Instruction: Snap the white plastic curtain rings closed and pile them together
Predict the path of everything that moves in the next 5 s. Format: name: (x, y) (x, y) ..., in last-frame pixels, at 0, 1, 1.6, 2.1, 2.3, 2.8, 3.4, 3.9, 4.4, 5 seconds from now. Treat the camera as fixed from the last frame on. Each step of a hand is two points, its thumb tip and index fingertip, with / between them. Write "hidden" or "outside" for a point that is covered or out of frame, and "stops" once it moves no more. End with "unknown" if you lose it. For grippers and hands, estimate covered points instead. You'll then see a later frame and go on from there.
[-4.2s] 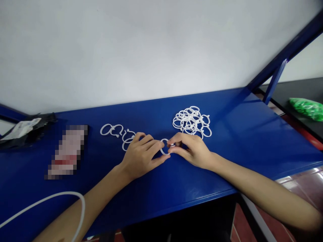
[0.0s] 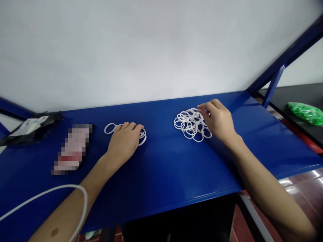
white plastic curtain ring: (141, 133) (146, 131) (166, 141) (168, 147) (178, 136) (203, 114) hidden hidden hidden hidden
white plastic curtain ring: (141, 140) (141, 140) (141, 140) (143, 141) (144, 142) (145, 143) (155, 141) (166, 145) (165, 152) (169, 153)
left hand: (140, 132)/(143, 129) (142, 126)/(142, 127) (161, 140)/(160, 143) (163, 145)/(165, 140) (147, 135)/(152, 130) (143, 137)/(148, 135) (149, 135)/(149, 135) (166, 146)/(163, 138) (163, 146)/(164, 147) (165, 148)/(167, 148)
right hand: (200, 109)/(198, 109) (187, 122)/(185, 117) (170, 149)/(173, 147) (169, 155)/(170, 153) (178, 141)/(180, 139) (201, 110)/(202, 110) (189, 122)/(187, 119) (170, 147)/(170, 145) (168, 157)/(164, 152) (170, 156)/(169, 158)

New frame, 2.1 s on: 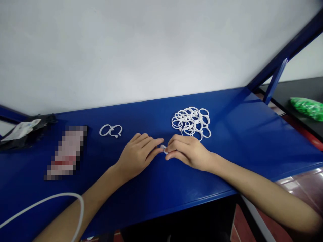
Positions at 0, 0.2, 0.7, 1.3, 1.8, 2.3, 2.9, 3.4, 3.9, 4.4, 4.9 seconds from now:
white plastic curtain ring: (165, 149) (175, 138) (202, 113) hidden hidden hidden hidden hidden hidden hidden hidden
white plastic curtain ring: (140, 144) (141, 144) (141, 144) (151, 143) (162, 148) (161, 156) (165, 156) (194, 114) hidden hidden hidden
white plastic curtain ring: (116, 130) (116, 130) (116, 130) (116, 130) (116, 130) (116, 130) (116, 130) (116, 130) (119, 136) (159, 146) (161, 155)
left hand: (161, 147)/(162, 141) (144, 136)/(149, 131) (140, 138)/(146, 135) (146, 136)/(146, 136) (163, 148)/(160, 139) (160, 147)/(162, 149) (162, 150)/(165, 149) (112, 140)/(121, 132) (121, 140)/(122, 140) (157, 147)/(158, 146) (158, 151)/(159, 150)
right hand: (166, 158)/(167, 155) (175, 142)/(178, 140) (199, 108)/(200, 108) (187, 122)/(185, 119) (168, 149)/(167, 146) (166, 159)/(161, 154) (167, 158)/(166, 161) (191, 112)/(191, 112) (187, 118)/(185, 119) (163, 155)/(158, 146) (164, 164)/(163, 158)

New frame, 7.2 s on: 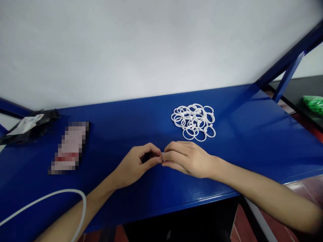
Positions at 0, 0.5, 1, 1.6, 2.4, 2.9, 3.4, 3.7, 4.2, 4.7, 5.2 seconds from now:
white plastic curtain ring: (162, 157) (159, 163) (172, 142) (202, 112) hidden hidden hidden hidden hidden hidden hidden
left hand: (163, 157)/(162, 159) (158, 151)/(161, 152) (151, 143)/(155, 139) (144, 136)/(145, 129) (146, 139)/(143, 127) stops
right hand: (164, 165)/(162, 160) (163, 172)/(163, 162) (176, 144)/(177, 143) (198, 106)/(199, 110) (208, 102)/(211, 108) (192, 112)/(201, 98) (176, 128)/(181, 105) (175, 129)/(180, 107) (177, 125)/(179, 108) stops

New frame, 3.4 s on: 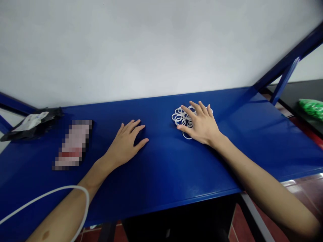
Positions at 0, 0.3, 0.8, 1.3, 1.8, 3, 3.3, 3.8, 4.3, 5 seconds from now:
right hand: (177, 127)/(182, 106) (175, 128)/(180, 107) (177, 125)/(180, 109) (177, 124)/(179, 109) (178, 123)/(181, 111) (183, 118)/(184, 115) (185, 116)/(185, 115) (188, 113)/(189, 114) (191, 112)/(193, 116) (190, 113)/(191, 114)

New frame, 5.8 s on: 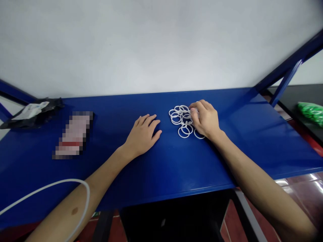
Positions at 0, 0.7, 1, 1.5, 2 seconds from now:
white plastic curtain ring: hidden hidden hidden (157, 137) (166, 128)
left hand: (160, 130)/(159, 121) (159, 132)/(159, 122) (162, 130)/(163, 127) (167, 135)/(167, 137) (162, 130)/(162, 133)
right hand: (192, 108)/(189, 109) (194, 108)/(190, 103) (178, 124)/(173, 113) (170, 137)/(161, 123) (175, 128)/(171, 125)

